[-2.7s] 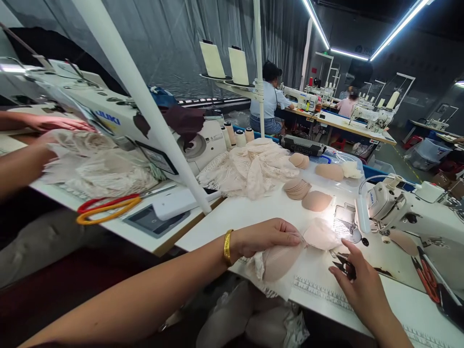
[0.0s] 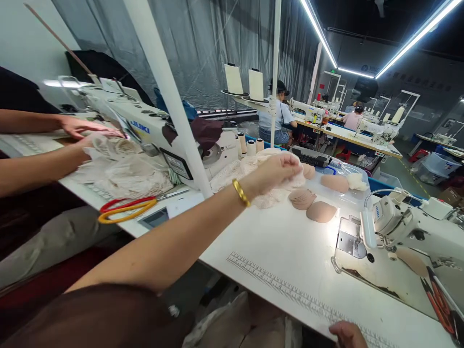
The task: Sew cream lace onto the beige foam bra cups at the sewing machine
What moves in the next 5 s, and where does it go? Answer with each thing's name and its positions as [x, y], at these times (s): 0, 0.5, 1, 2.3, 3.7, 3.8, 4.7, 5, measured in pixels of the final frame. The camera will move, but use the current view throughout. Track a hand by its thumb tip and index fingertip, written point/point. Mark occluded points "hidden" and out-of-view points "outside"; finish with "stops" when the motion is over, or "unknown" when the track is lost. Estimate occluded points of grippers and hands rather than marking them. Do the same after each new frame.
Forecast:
black thread snips: hidden [331, 270] [380, 292] [423, 310] stops
cream lace piece: [291, 176] [307, 212] [325, 252] [327, 281] [329, 296] [340, 282] [340, 254] [341, 256]
cream lace piece: hidden hidden [282, 234] [285, 215] stops
beige foam bra cup: [321, 212] [321, 212] [321, 212] [321, 212] [324, 286] [332, 266] [343, 255] [344, 256]

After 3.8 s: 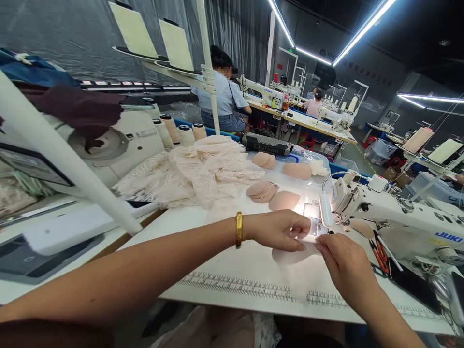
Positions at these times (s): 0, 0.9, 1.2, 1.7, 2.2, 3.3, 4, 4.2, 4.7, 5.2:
cream lace piece: [301, 266] [304, 240] [305, 240] [306, 240] [309, 232] [304, 211] [296, 255] [294, 260] [299, 261] [306, 260]
beige foam bra cup: [294, 253] [307, 239] [308, 239] [308, 240] hidden hidden [297, 256] [295, 265] [302, 263] [308, 260]
left hand: [302, 249]/[296, 240] [300, 242]/[296, 249] [300, 241]/[296, 249] [305, 244]/[300, 249] [314, 234]/[308, 238] [305, 224]/[306, 230] [287, 255]/[299, 258] [291, 239]/[293, 239] [298, 238]/[301, 239] [296, 243]/[300, 242]
right hand: [320, 246]/[311, 248] [323, 247]/[309, 244] [323, 247]/[310, 246] [323, 248]/[311, 244] [325, 240]/[319, 244] [323, 238]/[318, 239] [312, 262]/[319, 241] [308, 270]/[322, 246] [314, 264]/[326, 243] [315, 265]/[331, 245]

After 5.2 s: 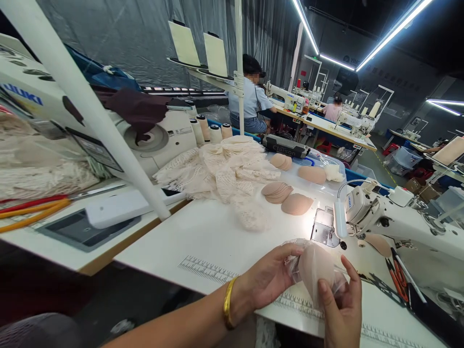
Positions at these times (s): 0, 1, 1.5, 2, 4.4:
cream lace piece: [315, 271] [314, 295] [321, 273] [322, 270] [322, 251]
beige foam bra cup: [318, 272] [325, 271] [326, 256] [327, 255] [324, 249]
left hand: [306, 251]/[311, 250] [304, 280]/[305, 289] [311, 261]/[310, 265] [310, 257]/[312, 263] [315, 255]/[319, 251]
right hand: [325, 278]/[343, 258] [333, 261]/[324, 262] [342, 252]/[330, 251] [342, 252]/[328, 246] [337, 256]/[326, 244]

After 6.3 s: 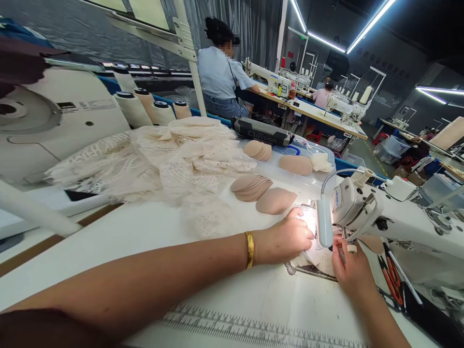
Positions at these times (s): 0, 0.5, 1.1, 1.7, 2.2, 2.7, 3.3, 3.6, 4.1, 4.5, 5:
cream lace piece: [314, 255] [314, 256] [310, 237] [310, 213] stops
cream lace piece: [209, 216] [209, 216] [209, 216] [209, 216] [208, 228] [257, 317] [269, 284] [266, 274] [264, 295] [267, 306] [300, 265]
beige foam bra cup: [317, 254] [317, 255] [311, 231] [312, 213] stops
beige foam bra cup: [276, 200] [276, 200] [276, 200] [276, 200] [276, 200] [276, 200] [276, 200] [281, 203] [277, 268] [269, 283] [302, 251]
left hand: [307, 244]/[304, 251] [305, 242]/[307, 248] [300, 249]/[295, 258] [291, 267]/[289, 273] [211, 249]/[215, 256] [276, 284]/[264, 270] [272, 237]/[261, 233] [272, 206]/[271, 211] [271, 252]/[266, 249] [283, 273]/[287, 261] [293, 255]/[287, 267]
right hand: [336, 248]/[329, 240] [335, 249]/[329, 243] [329, 258]/[317, 256] [328, 254]/[318, 248] [309, 278]/[302, 271] [293, 269]/[281, 266] [304, 253]/[299, 261] [303, 249]/[300, 259] [301, 264]/[296, 259] [305, 282]/[290, 273] [313, 258]/[299, 259]

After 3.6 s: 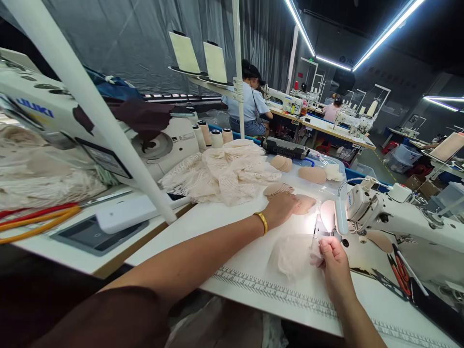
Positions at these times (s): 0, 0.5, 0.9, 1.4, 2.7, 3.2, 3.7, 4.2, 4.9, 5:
cream lace piece: [296, 255] [297, 266] [303, 267] [320, 252] [323, 247] [321, 243] [322, 244] [319, 232] [314, 215] [314, 215]
beige foam bra cup: [302, 204] [305, 249] [302, 254] [321, 242] [325, 243] [327, 237] [327, 236] [325, 231] [321, 222] [321, 222]
left hand: [296, 207]/[295, 210] [301, 236]/[297, 235] [310, 251]/[313, 243] [314, 245]/[310, 253] [324, 242]/[314, 245] [325, 240]/[328, 238] [324, 235]/[323, 237] [338, 205]/[343, 202] [315, 253]/[323, 257] [312, 238]/[318, 242]
right hand: [323, 238]/[319, 248] [322, 247]/[317, 246] [327, 257]/[316, 250] [330, 249]/[318, 249] [338, 248]/[328, 246] [339, 247]/[331, 248] [340, 249]/[330, 246] [336, 246]/[329, 246] stops

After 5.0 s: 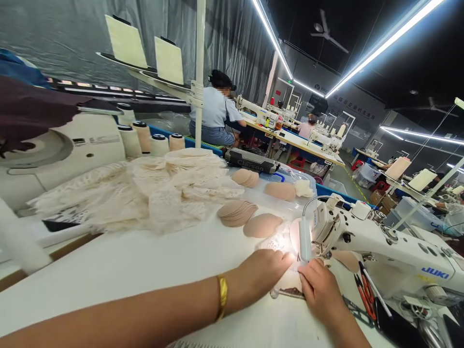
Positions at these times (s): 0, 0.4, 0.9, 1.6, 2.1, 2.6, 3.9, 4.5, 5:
black thread snips: [359, 313] [359, 313] [355, 308] [351, 301] [314, 307] hidden [343, 276] [343, 276] hidden
left hand: [275, 272]/[283, 277] [294, 346]/[305, 339] [287, 247]/[285, 261] [299, 301]/[292, 312] [301, 293]/[293, 307] [291, 259]/[283, 263] [293, 258]/[286, 268] [296, 260]/[290, 269] [292, 264]/[291, 271]
right hand: [306, 276]/[298, 278] [319, 285]/[306, 293] [320, 250]/[321, 264] [357, 301]/[354, 304] [310, 313]/[314, 326] [317, 262]/[317, 267] [303, 262]/[306, 265] [304, 257]/[305, 268] [329, 275]/[324, 276]

